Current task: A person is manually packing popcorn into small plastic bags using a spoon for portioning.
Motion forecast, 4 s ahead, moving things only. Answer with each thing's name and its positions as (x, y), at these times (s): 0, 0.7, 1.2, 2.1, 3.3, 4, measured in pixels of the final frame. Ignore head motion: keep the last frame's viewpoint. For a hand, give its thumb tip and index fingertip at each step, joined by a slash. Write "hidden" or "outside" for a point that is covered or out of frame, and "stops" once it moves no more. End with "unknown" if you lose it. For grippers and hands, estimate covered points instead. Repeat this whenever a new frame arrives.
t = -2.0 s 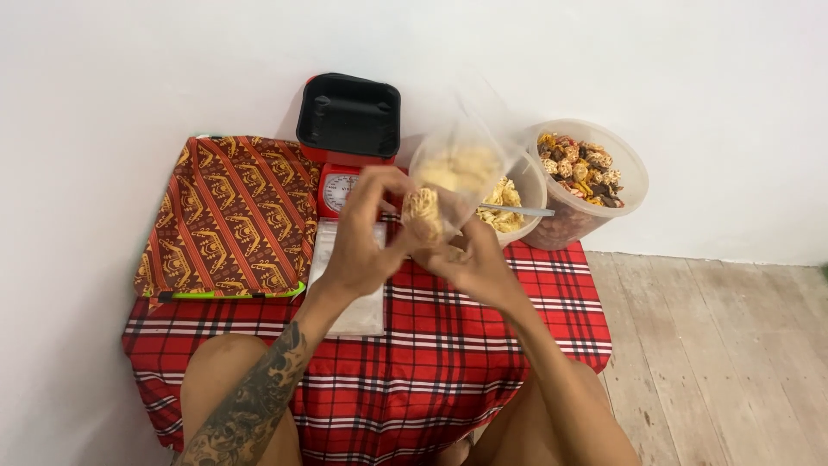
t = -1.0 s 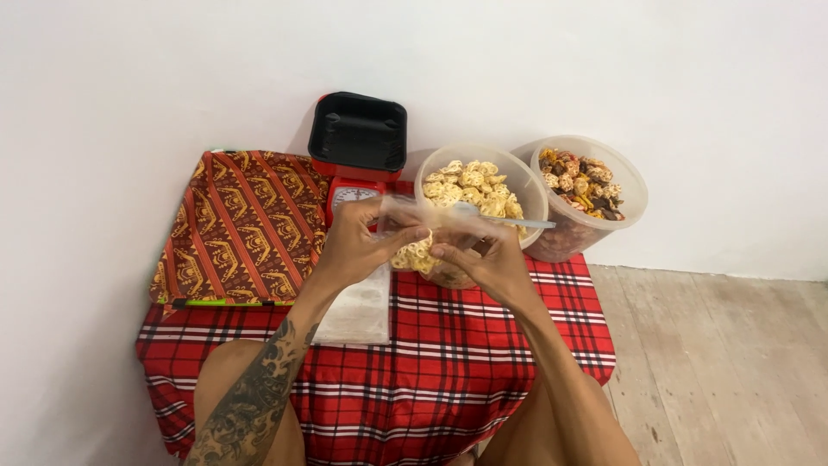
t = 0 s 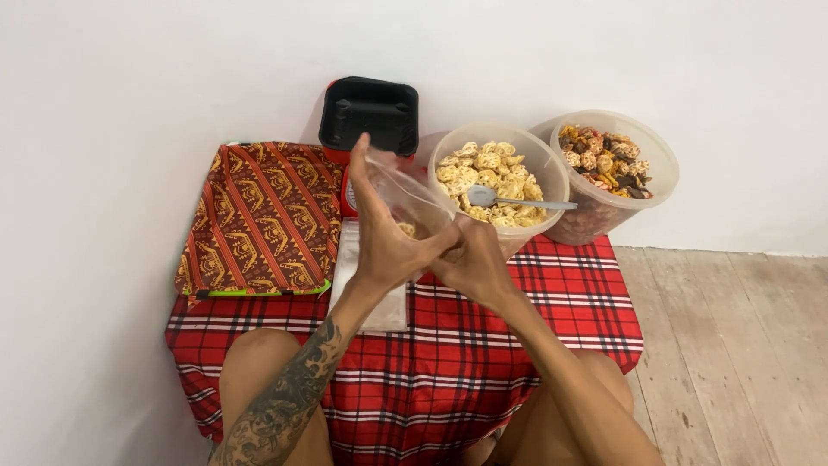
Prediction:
clear zip bag of snacks: (408, 207) (423, 219) (443, 213) (406, 195) (403, 209) (404, 211)
metal spoon: (515, 201) (515, 201) (515, 201) (510, 202) (506, 184) (516, 178)
left hand: (466, 224)/(362, 141) (450, 268)/(434, 150) (428, 266)/(424, 158) (444, 226)/(396, 137) (430, 246)/(410, 163) (429, 249)/(415, 163)
right hand: (424, 255)/(436, 251) (447, 225)/(439, 224) (487, 200)/(477, 203) (535, 210)/(541, 203) (542, 166)/(530, 170) (572, 166)/(556, 164)

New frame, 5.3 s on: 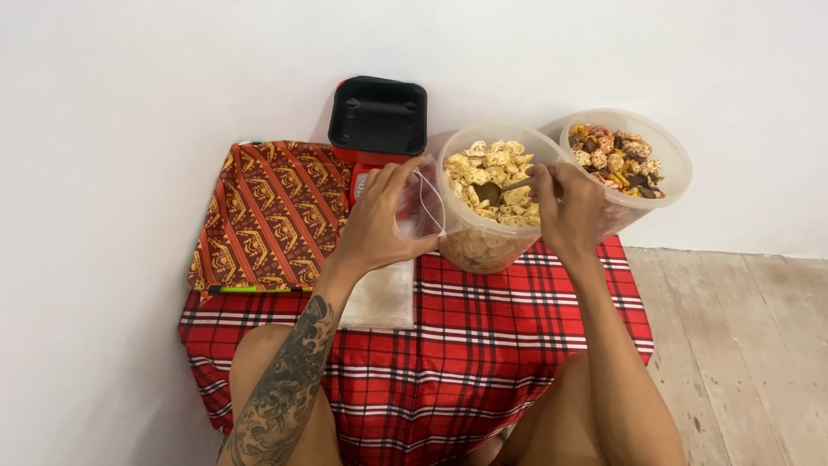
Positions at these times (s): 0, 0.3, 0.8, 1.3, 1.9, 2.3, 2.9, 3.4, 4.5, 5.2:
metal spoon: (512, 186) (520, 185) (527, 178) (527, 190) (530, 180) (450, 205) (521, 174) (514, 167) (532, 172) (475, 185)
right hand: (541, 166)/(532, 174) (559, 166)/(546, 172) (584, 163)/(567, 166) (570, 167)/(556, 173) (587, 163)/(567, 165) (473, 188)/(461, 191) (569, 151)/(557, 155) (548, 152)/(537, 158) (586, 157)/(567, 161) (514, 169)/(502, 170)

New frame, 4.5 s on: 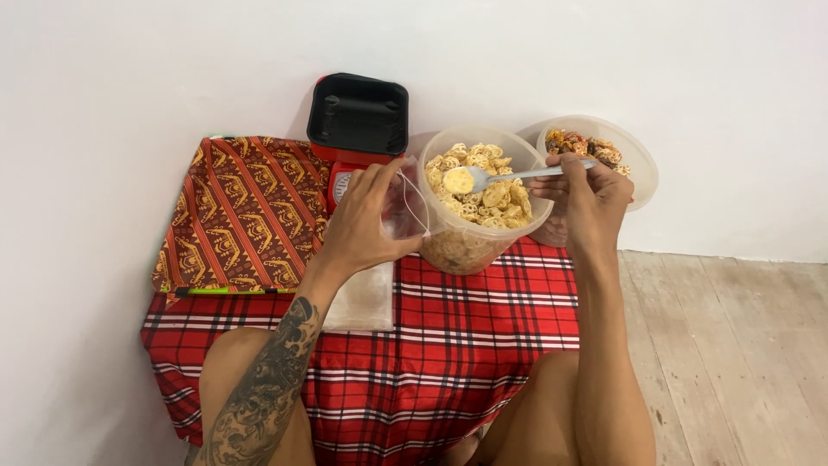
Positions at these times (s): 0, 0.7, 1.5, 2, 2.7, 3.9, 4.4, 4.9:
clear zip bag of snacks: (401, 205) (409, 205) (396, 201) (403, 210) (398, 239) (391, 192) (402, 196) (438, 267)
metal spoon: (517, 175) (463, 186) (495, 189) (520, 181) (438, 201) (500, 195) stops
left hand: (422, 246)/(407, 161) (427, 239)/(418, 154) (417, 237)/(399, 156) (426, 252)/(410, 170) (433, 259)/(418, 181) (431, 213)/(373, 141) (452, 209)/(371, 138) (385, 171)/(362, 135)
right hand: (570, 161)/(551, 165) (502, 171)/(490, 172) (520, 164)/(508, 174) (574, 164)/(556, 168) (477, 172)/(464, 181) (538, 184)/(538, 181) (434, 227)/(437, 221) (467, 274)/(466, 273)

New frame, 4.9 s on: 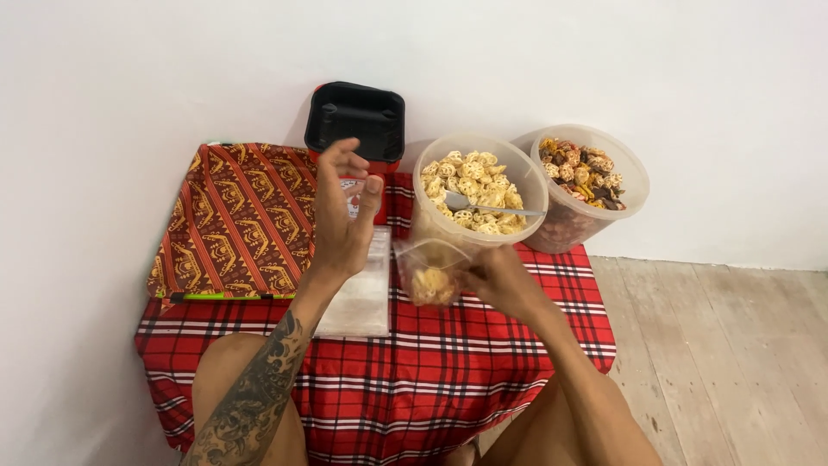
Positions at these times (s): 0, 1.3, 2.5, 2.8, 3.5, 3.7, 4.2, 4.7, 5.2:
clear zip bag of snacks: (432, 272) (456, 246) (411, 217) (413, 222) (434, 238) (442, 247) (445, 230) (444, 232) (448, 242)
plastic tub of pale yellow snacks: (476, 198) (476, 198) (483, 186) (471, 174) stops
left hand: (378, 177)/(356, 142) (416, 241)/(429, 232) (391, 192)/(399, 193) (393, 197)/(399, 196) (425, 221)/(423, 193) (421, 224)/(409, 189) (450, 265)/(437, 222) (439, 234)/(436, 224) (439, 237)/(437, 234)
right hand: (461, 278)/(460, 278) (488, 245)/(484, 241) (530, 213)/(532, 211) (511, 197)/(515, 196) (465, 244)/(463, 242) (472, 250)/(470, 250) (475, 234)/(469, 238) (449, 246)/(449, 219) (447, 247)/(451, 232)

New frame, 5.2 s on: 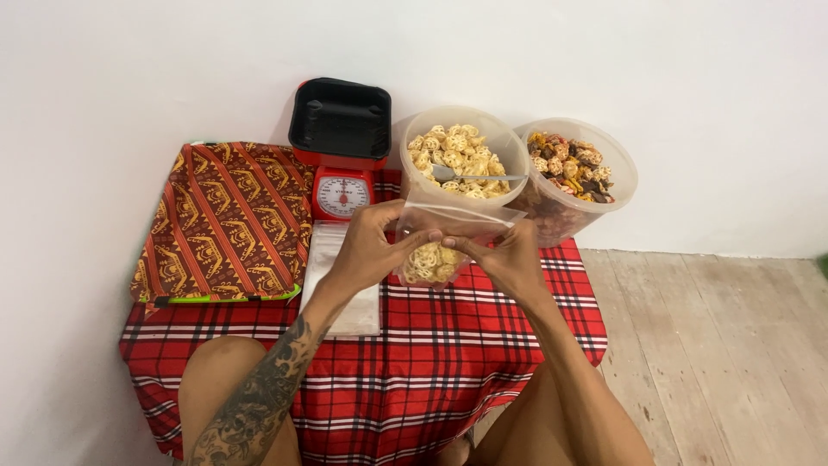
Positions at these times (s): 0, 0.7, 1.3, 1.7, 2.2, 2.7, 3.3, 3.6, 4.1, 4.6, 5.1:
clear zip bag of snacks: (444, 239) (446, 236) (439, 222) (446, 187) (442, 200) (445, 203) (440, 204) (440, 222) stops
left hand: (435, 234)/(433, 231) (437, 237)/(435, 233) (427, 215)/(416, 223) (447, 246)/(439, 219) (429, 231)/(417, 222) (440, 250)/(430, 218) (427, 220)/(423, 220) (426, 219)/(425, 225) (432, 233)/(424, 222) (429, 234)/(426, 225) (432, 230)/(422, 237)
right hand: (443, 245)/(447, 229) (447, 244)/(451, 225) (447, 223)/(474, 194) (412, 243)/(432, 193) (443, 231)/(441, 215) (446, 232)/(446, 222) (444, 239)/(447, 223) (446, 235)/(449, 225) (444, 238)/(451, 229) stops

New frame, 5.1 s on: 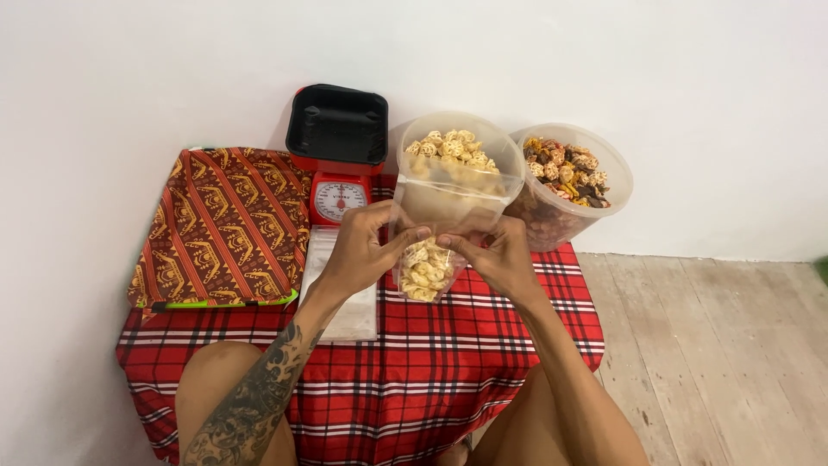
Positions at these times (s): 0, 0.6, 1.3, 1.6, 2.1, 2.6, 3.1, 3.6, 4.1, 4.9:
clear zip bag of snacks: (437, 230) (435, 233) (412, 226) (395, 217) (407, 238) (432, 216) (419, 218) (386, 198) (386, 193) (394, 202)
left hand: (428, 232)/(417, 239) (424, 231)/(419, 234) (466, 251)/(372, 166) (443, 236)/(363, 152) (440, 269)/(416, 174) (421, 267)/(410, 170) (446, 259)/(407, 173) (421, 248)/(379, 161) (420, 238)/(380, 147) (412, 249)/(388, 158)
right hand: (438, 242)/(444, 235) (431, 247)/(438, 236) (403, 247)/(411, 226) (429, 264)/(453, 256) (435, 241)/(437, 229) (457, 220)/(454, 220) (432, 221)/(425, 225) (499, 193)/(501, 179) (496, 168)/(499, 154) (520, 154)/(511, 159)

